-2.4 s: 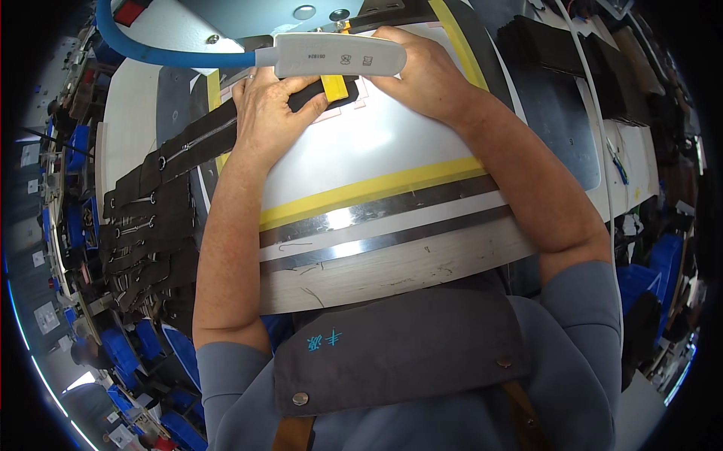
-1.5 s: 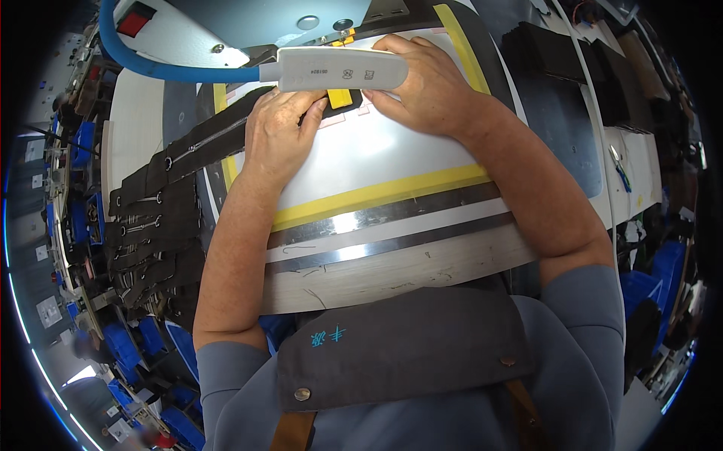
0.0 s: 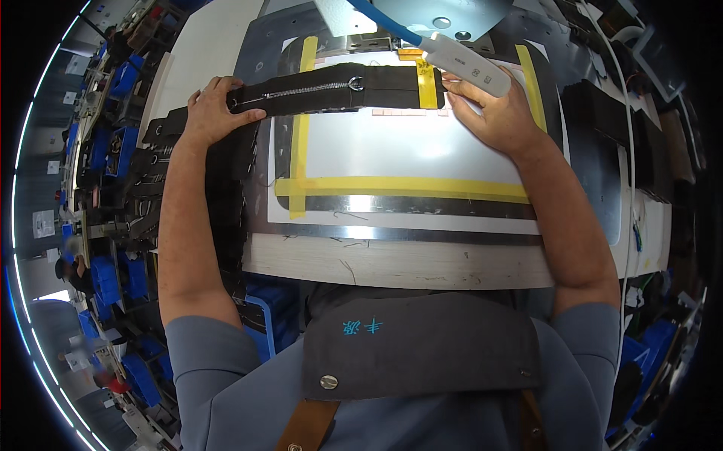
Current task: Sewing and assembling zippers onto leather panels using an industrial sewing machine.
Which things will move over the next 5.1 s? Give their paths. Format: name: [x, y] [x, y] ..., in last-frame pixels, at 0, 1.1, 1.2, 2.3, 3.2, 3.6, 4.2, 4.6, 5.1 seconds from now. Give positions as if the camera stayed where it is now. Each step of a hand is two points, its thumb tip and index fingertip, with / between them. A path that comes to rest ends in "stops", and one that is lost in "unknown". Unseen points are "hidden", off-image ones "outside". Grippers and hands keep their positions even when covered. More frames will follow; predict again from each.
black zipper strip with gray-backed leather panel: [322, 88] [364, 105] [382, 116] [436, 133] [427, 130] stops
left hand: [264, 115]/[239, 86] [277, 69]/[303, 49] [302, 104]/[312, 76] [460, 104]/[439, 90] [405, 73]/[406, 66] [414, 96]/[422, 81] [410, 101]/[427, 84] [411, 103]/[432, 91] [412, 103]/[431, 92]
right hand: [456, 98]/[450, 87] [354, 335]/[313, 280] [427, 200]/[372, 145] [471, 112]/[476, 80] [464, 117]/[462, 84] [459, 114]/[455, 86] stops

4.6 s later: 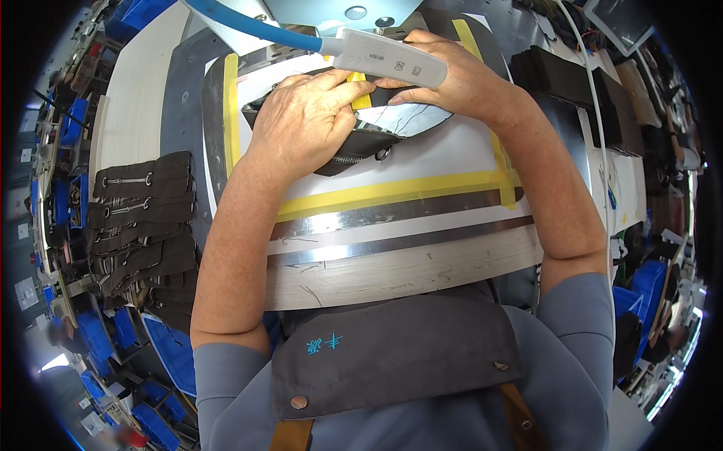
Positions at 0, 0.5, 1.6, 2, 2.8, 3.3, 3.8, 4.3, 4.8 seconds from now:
black zipper strip with gray-backed leather panel: [364, 132] [364, 131] [371, 130] [370, 125] [376, 99] [357, 92] [356, 101] [384, 134] [621, 248]
left hand: [340, 106]/[362, 87] [341, 106]/[361, 88] [352, 106]/[367, 88] [351, 103]/[367, 85] [356, 89]/[355, 86] [359, 113]/[340, 95] [341, 138]/[333, 118] [362, 227]/[350, 210] [412, 261]/[431, 248]
right hand: [396, 106]/[388, 83] [393, 105]/[387, 80] [396, 102]/[393, 76] [395, 97]/[393, 72] [394, 60]/[385, 52] [384, 53]/[377, 44] [398, 75]/[377, 49] [440, 106]/[401, 64] [653, 271]/[678, 239]

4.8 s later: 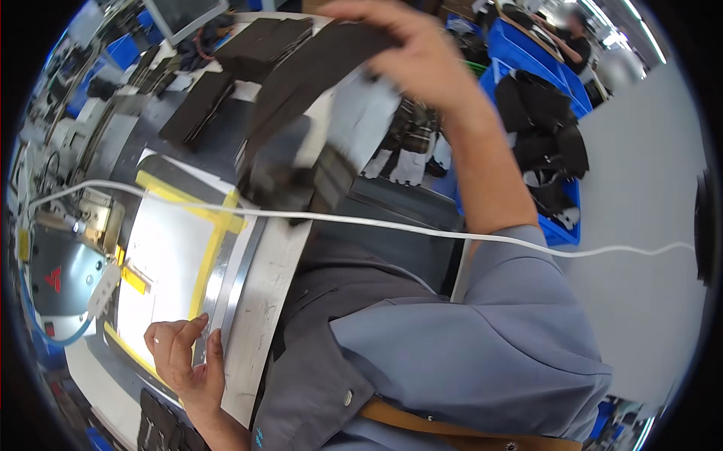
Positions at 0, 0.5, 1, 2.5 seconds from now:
black zipper strip with gray-backed leather panel: [311, 118] [562, 119] hidden hidden
black zipper strip: [156, 412] [156, 412] [156, 412] [168, 355]
left hand: [216, 334]/[203, 322] [224, 320]/[218, 312] [164, 369]/[155, 364] [171, 303]/[168, 309]
right hand: [369, 64]/[335, 20] [540, 124]/[555, 116] [289, 153]/[278, 145] [165, 282]/[172, 269]

